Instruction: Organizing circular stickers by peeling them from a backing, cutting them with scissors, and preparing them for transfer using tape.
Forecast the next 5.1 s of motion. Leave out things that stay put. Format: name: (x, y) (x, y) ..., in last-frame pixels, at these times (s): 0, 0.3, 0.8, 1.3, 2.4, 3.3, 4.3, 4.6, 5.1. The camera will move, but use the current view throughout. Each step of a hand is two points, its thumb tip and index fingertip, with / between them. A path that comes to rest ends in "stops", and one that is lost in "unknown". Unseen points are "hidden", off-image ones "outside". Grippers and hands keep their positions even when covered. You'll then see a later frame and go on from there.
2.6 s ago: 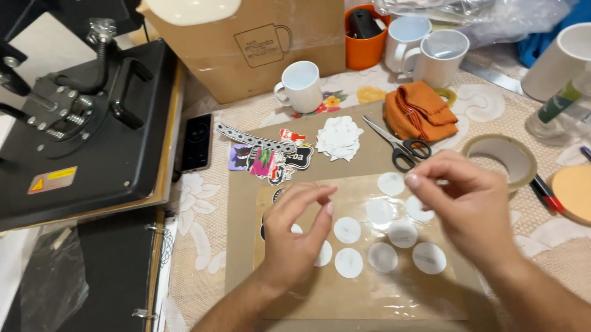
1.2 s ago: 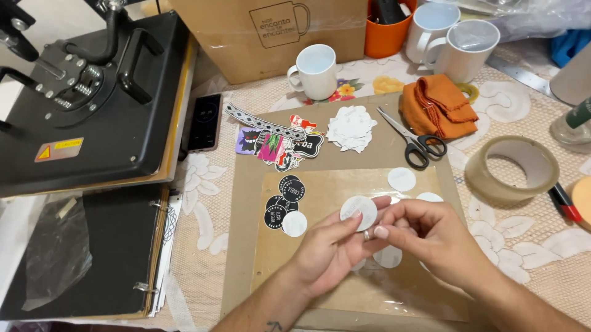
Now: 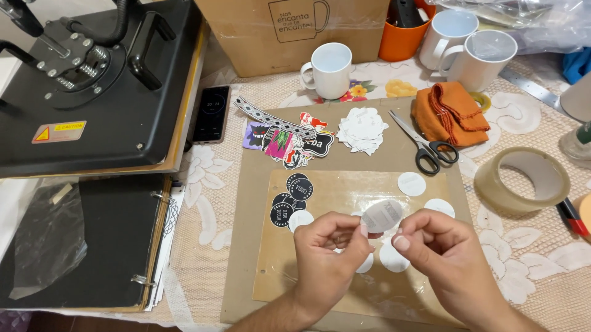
roll of clear packing tape: (521, 183) (521, 183) (521, 183) (521, 183) (521, 183) (521, 183) (514, 183) (510, 181) (492, 92)
round black sticker with white back: (381, 216) (386, 222) (389, 223) (388, 226) (363, 208) (296, 196) (298, 197) (298, 197) hidden
round black sticker with white back: (300, 221) (300, 221) (300, 221) (300, 221) (303, 227) (281, 206) (282, 207) (291, 210) hidden
left hand: (367, 229)/(368, 228) (370, 235)/(372, 235) (379, 241)/(379, 239) (374, 243)/(378, 238) (290, 239)/(306, 224) (275, 207)/(276, 191) (285, 189)/(290, 187) (305, 182)/(310, 180) (350, 145)/(358, 143)
right hand: (396, 240)/(398, 243) (396, 240)/(399, 244) (397, 232)/(401, 238) (387, 232)/(406, 234) (376, 213)/(368, 219) (316, 205)/(305, 199) (504, 193)/(516, 159) (495, 207)/(498, 191) (498, 151)/(510, 135)

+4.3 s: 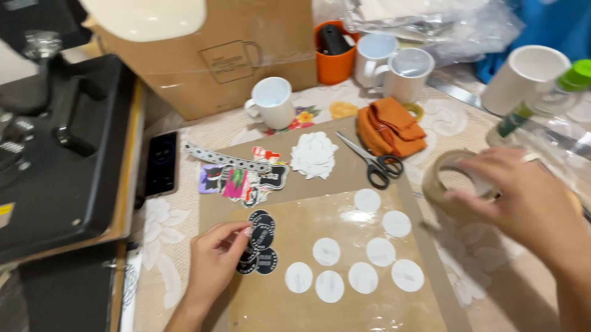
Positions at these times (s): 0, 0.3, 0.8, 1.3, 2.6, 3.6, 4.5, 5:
roll of clear packing tape: (460, 184) (462, 181) (412, 126) (379, 154) (338, 200) (320, 219) (365, 242) (355, 238)
left hand: (248, 231)/(252, 228) (264, 224)/(269, 220) (276, 208)/(284, 203) (247, 185)/(262, 173) (297, 251)/(271, 222) (335, 272)/(333, 189) (342, 237)/(369, 198) (343, 241)/(366, 199)
right hand: (451, 198)/(456, 163) (449, 209)/(449, 194) (425, 177)/(430, 161) (400, 209)/(392, 190) (405, 208)/(379, 206) (350, 222)/(359, 218) (414, 219)/(397, 201) (410, 225)/(404, 212)

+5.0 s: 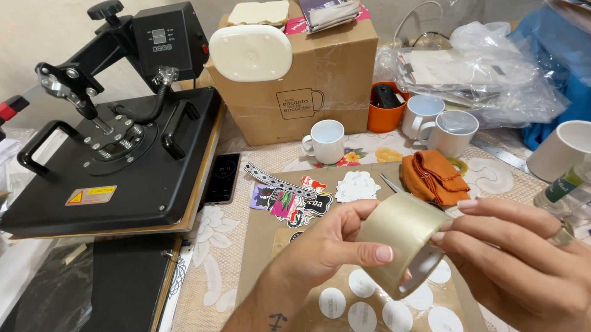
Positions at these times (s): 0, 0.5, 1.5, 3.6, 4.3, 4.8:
roll of clear packing tape: (404, 244) (404, 246) (400, 246) (384, 197) (411, 199) (389, 216)
left hand: (390, 254)/(410, 227) (389, 249)/(412, 227) (388, 250)/(409, 228) (387, 250)/(389, 203) (368, 219)/(356, 231) (341, 206)/(355, 166)
right hand: (450, 252)/(445, 240) (451, 228)/(449, 231) (450, 233)/(446, 227) (460, 238)/(493, 180) (406, 239)/(465, 215) (386, 257)/(429, 212)

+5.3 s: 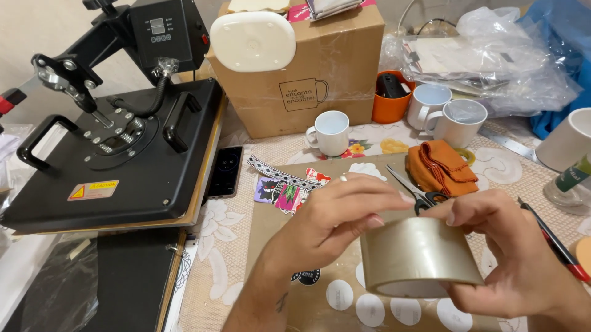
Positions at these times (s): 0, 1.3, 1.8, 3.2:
roll of clear packing tape: (418, 256) (417, 229) (395, 206) (369, 208)
left hand: (379, 216)/(406, 206) (368, 197)/(379, 200) (380, 196)/(385, 191) (341, 175)/(342, 178)
right hand: (444, 281)/(456, 224) (432, 202)/(432, 182) (411, 205)/(413, 189) (369, 257)/(388, 243)

